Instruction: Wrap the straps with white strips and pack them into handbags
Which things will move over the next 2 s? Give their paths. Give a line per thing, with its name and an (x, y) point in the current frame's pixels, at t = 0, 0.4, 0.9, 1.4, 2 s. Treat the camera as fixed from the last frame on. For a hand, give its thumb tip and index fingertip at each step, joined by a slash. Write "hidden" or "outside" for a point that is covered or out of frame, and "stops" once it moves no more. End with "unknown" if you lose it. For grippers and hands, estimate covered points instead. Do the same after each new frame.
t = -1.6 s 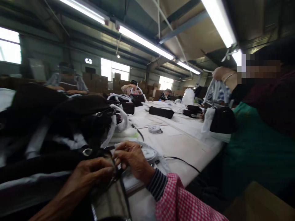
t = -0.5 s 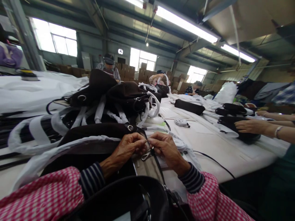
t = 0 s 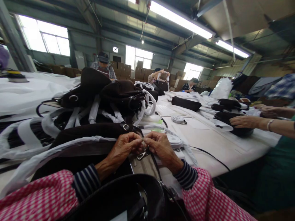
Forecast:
black handbag with white-wrapped handles: (124, 173) (124, 172) (123, 173) (124, 172) (129, 167)

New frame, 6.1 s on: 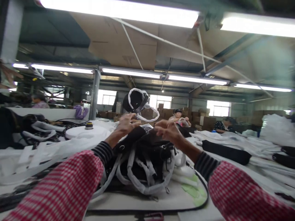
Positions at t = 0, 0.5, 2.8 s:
black handbag with white-wrapped handles: (143, 150) (149, 146) (162, 145)
left hand: (139, 123)/(135, 116) (134, 145)/(136, 135) (102, 206)/(103, 191)
right hand: (154, 127)/(154, 126) (151, 174)/(150, 176) (225, 193)/(218, 185)

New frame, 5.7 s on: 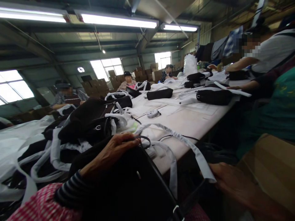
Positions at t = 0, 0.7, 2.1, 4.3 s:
black handbag with white-wrapped handles: (127, 184) (112, 187) (98, 195) (100, 183)
left hand: (140, 142)/(141, 146) (118, 140)/(118, 143) (118, 120)/(107, 127) (107, 158)/(101, 167)

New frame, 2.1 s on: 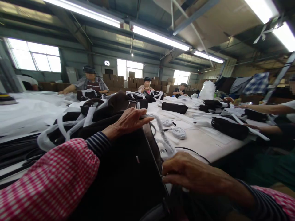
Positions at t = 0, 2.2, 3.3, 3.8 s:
black handbag with white-wrapped handles: (129, 172) (120, 165) (121, 163) (121, 173)
left hand: (153, 118)/(141, 120) (132, 146)/(124, 151) (136, 140)/(140, 139) (134, 148)/(136, 154)
right hand: (162, 173)/(166, 177) (137, 153)/(140, 143) (142, 144)/(139, 143) (140, 142)/(142, 143)

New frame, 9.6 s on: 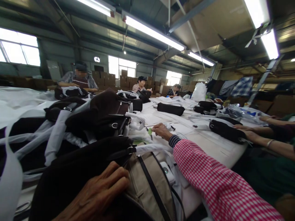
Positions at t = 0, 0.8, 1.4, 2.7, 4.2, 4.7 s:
black handbag with white-wrapped handles: (104, 181) (106, 210) (106, 218) (103, 211) (110, 202) outside
small green sticker: (150, 131) (131, 176) (133, 183) hidden hidden hidden
left hand: (108, 205)/(126, 183) (124, 200)/(133, 196) (124, 200)/(131, 195) (123, 200)/(129, 198) (133, 196)/(125, 202) (131, 194)/(123, 202)
right hand: (151, 129)/(153, 132) (132, 170)/(139, 171) (129, 174)/(139, 171) (130, 177)/(135, 182) (145, 206)/(149, 203) (133, 161)/(131, 159)

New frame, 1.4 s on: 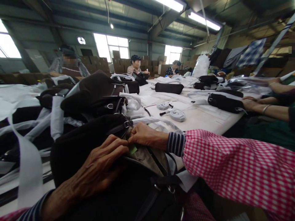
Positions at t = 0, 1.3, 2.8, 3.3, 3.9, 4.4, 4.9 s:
black handbag with white-wrapped handles: (113, 172) (109, 168) (113, 162) (109, 181) (111, 179) (117, 162) (117, 170)
left hand: (126, 161)/(131, 157) (125, 160)/(129, 158) (132, 156)/(126, 161) (130, 155)/(124, 160) (129, 145)/(139, 146) (135, 136)/(136, 140) (130, 134)/(132, 136)
right hand: (129, 143)/(137, 141) (130, 146)/(134, 148) (144, 163)/(147, 161) (131, 134)/(130, 133) (142, 139)/(142, 141) (140, 136)/(139, 136) (150, 132)/(143, 128)

